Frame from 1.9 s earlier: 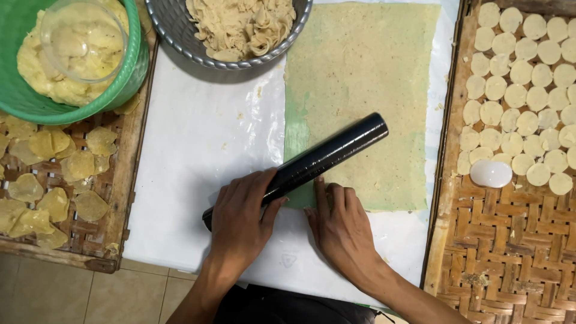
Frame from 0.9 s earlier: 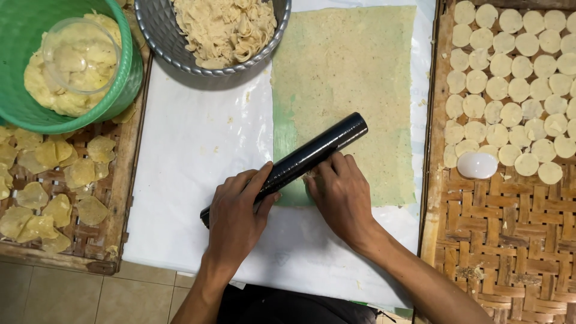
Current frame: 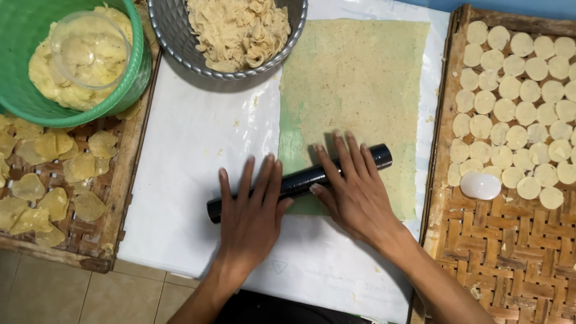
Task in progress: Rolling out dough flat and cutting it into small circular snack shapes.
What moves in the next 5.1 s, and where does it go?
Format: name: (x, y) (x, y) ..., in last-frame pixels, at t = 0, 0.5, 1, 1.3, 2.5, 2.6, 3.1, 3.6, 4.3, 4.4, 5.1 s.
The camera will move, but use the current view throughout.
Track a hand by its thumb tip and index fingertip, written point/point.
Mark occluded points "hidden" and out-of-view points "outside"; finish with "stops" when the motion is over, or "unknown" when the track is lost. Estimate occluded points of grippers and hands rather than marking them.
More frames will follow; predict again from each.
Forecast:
black rolling pin: (300, 183) (301, 198) (209, 151) (209, 147) (277, 200) (270, 197) (282, 152) (265, 99) (265, 127) (275, 134) (285, 126)
small pinch of dough: hidden hidden hidden hidden (321, 85) (312, 110) (310, 112) (308, 113) (301, 154) stops
left hand: (291, 198)/(279, 163) (296, 212)/(288, 190) (223, 168)/(229, 168) (229, 161)/(229, 161) (297, 238)/(291, 227) (292, 233)/(284, 224) (276, 192)/(259, 173) (262, 124)/(253, 91) (255, 150)/(253, 117) (265, 154)/(266, 122) (293, 127)/(278, 90)
right hand: (312, 187)/(316, 145) (358, 143)/(370, 97) (293, 23)/(293, 19) (268, 31)/(265, 23) (332, 80)/(327, 70) (322, 105)/(313, 87) (315, 118)/(325, 120) (328, 112)/(327, 104) (370, 48)/(355, 19) (401, 30)/(390, 3) (318, 87)/(333, 51)

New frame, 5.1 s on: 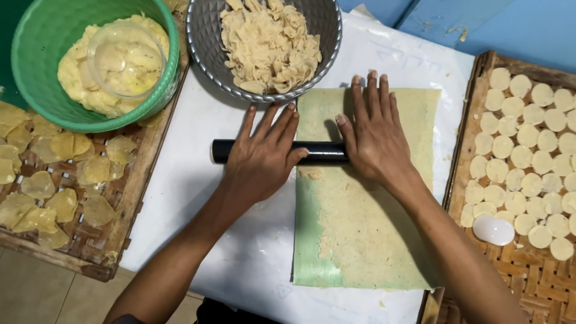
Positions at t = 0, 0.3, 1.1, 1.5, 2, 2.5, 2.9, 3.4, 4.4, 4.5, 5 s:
black rolling pin: (301, 152) (302, 149) (305, 174) (317, 169) (347, 169) (346, 174) (345, 182) (344, 203) (349, 195) (349, 178) (351, 210)
left hand: (311, 154)/(298, 117) (314, 149)/(298, 110) (238, 169)/(224, 162) (275, 180)/(276, 150) (321, 179)/(310, 141) (322, 186)/(309, 139) (312, 166)/(298, 125) (309, 221)/(294, 180) (309, 206)/(303, 169) (313, 170)/(292, 137) (313, 245)/(299, 202)
right hand: (338, 117)/(353, 84) (339, 112)/(356, 80) (343, 151)/(367, 114) (353, 140)/(373, 104) (363, 147)/(384, 111) (365, 154)/(396, 115) (361, 148)/(393, 109) (349, 226)/(373, 182) (347, 190)/(360, 151) (352, 153)/(362, 118) (346, 237)/(362, 197)

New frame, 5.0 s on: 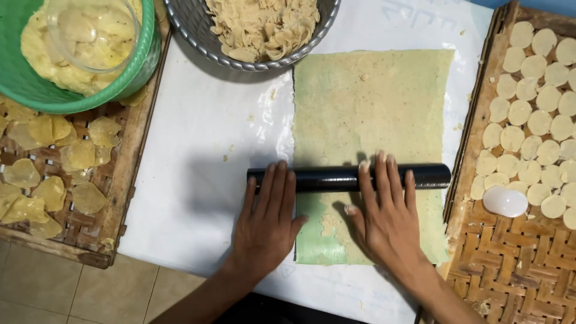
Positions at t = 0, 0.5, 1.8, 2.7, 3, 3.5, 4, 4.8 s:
black rolling pin: (349, 179) (348, 150) (336, 169) (365, 205) (362, 205) (366, 193) (355, 165) (358, 174)
left hand: (310, 216)/(294, 173) (305, 181)/(287, 149) (262, 192)/(267, 189) (300, 162)/(298, 161) (297, 170)/(299, 171) (291, 162)/(289, 149) (312, 182)/(293, 140) (280, 180)/(309, 157)
right hand: (345, 207)/(361, 165) (368, 166)/(386, 129) (374, 165)/(379, 127) (365, 227)/(360, 200) (363, 227)/(362, 200) (362, 216)/(364, 192) (343, 175)/(342, 134) (309, 276)/(311, 215)

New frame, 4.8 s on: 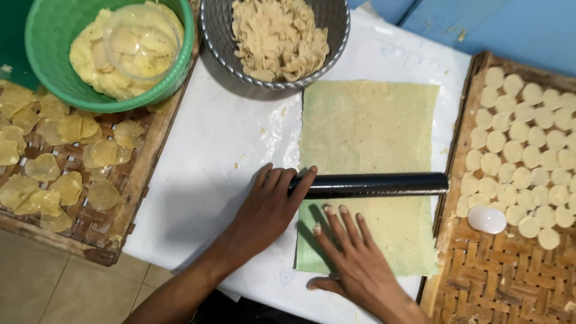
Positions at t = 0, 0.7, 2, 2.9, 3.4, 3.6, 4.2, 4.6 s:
black rolling pin: (356, 185) (363, 137) (371, 125) stops
green board with rolled dough sheet: (367, 177) (391, 145) stops
small lump of dough: hidden hidden hidden hidden hidden (359, 84) (371, 142) (376, 148)
left hand: (286, 190)/(313, 169) (297, 137)/(313, 115) (300, 127)/(321, 100) (303, 130)/(322, 86) (302, 133)/(320, 89) (303, 131)/(323, 87) (304, 129)/(323, 96) (306, 132)/(325, 102)
right hand: (307, 288)/(312, 225) (327, 115)/(333, 83) (336, 54)/(337, 58) (356, 76)/(348, 55) (355, 98)/(356, 52) (364, 91)/(366, 80) (382, 148)/(382, 133) (384, 156)/(390, 143)

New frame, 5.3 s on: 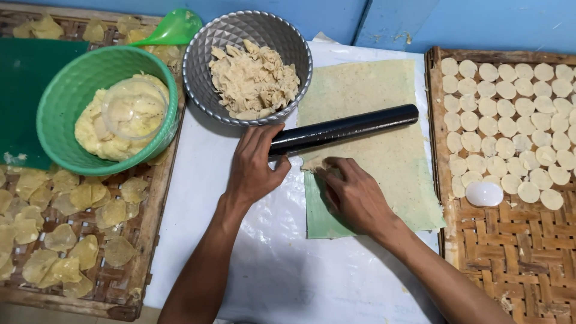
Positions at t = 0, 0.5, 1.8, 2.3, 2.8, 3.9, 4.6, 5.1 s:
black rolling pin: (335, 131) (333, 133) (340, 144) (339, 159) (335, 146) (334, 151) (332, 132) (335, 157)
small lump of dough: (313, 165) (311, 165) (311, 175) stops
left hand: (283, 154)/(284, 124) (282, 161)/(288, 132) (291, 169)/(294, 143) (293, 178)/(289, 153) (297, 147)/(272, 122) (294, 156)/(277, 130) (281, 141)/(272, 120) (293, 174)/(282, 151)
right hand: (327, 185)/(322, 176) (325, 180)/(328, 177) (333, 168)/(333, 161) (329, 154)/(332, 127) (318, 126)/(320, 103) (320, 128)/(323, 106) (327, 88)/(338, 66) (327, 146)/(339, 117)

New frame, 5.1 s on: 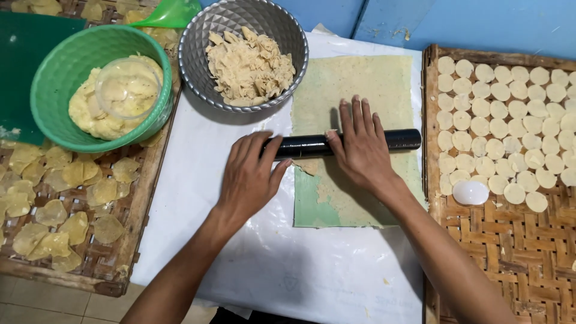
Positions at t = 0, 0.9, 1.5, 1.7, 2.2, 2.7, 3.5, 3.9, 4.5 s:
black rolling pin: (334, 145) (320, 155) (324, 186) (325, 206) (314, 170) (316, 159) (329, 212) (333, 179) (328, 166)
left hand: (291, 159)/(281, 135) (292, 151)/(277, 122) (298, 229)/(287, 194) (301, 241)/(284, 213) (289, 187)/(285, 162) (298, 158)/(277, 127) (300, 233)/(292, 207) (305, 195)/(300, 172) (303, 184)/(287, 153)
right hand: (327, 133)/(342, 104) (334, 128)/(350, 101) (351, 208)/(357, 172) (364, 235)/(363, 204) (337, 153)/(345, 134) (325, 144)/(333, 112) (353, 226)/(358, 196) (342, 183)/(344, 159) (336, 173)/(342, 138)

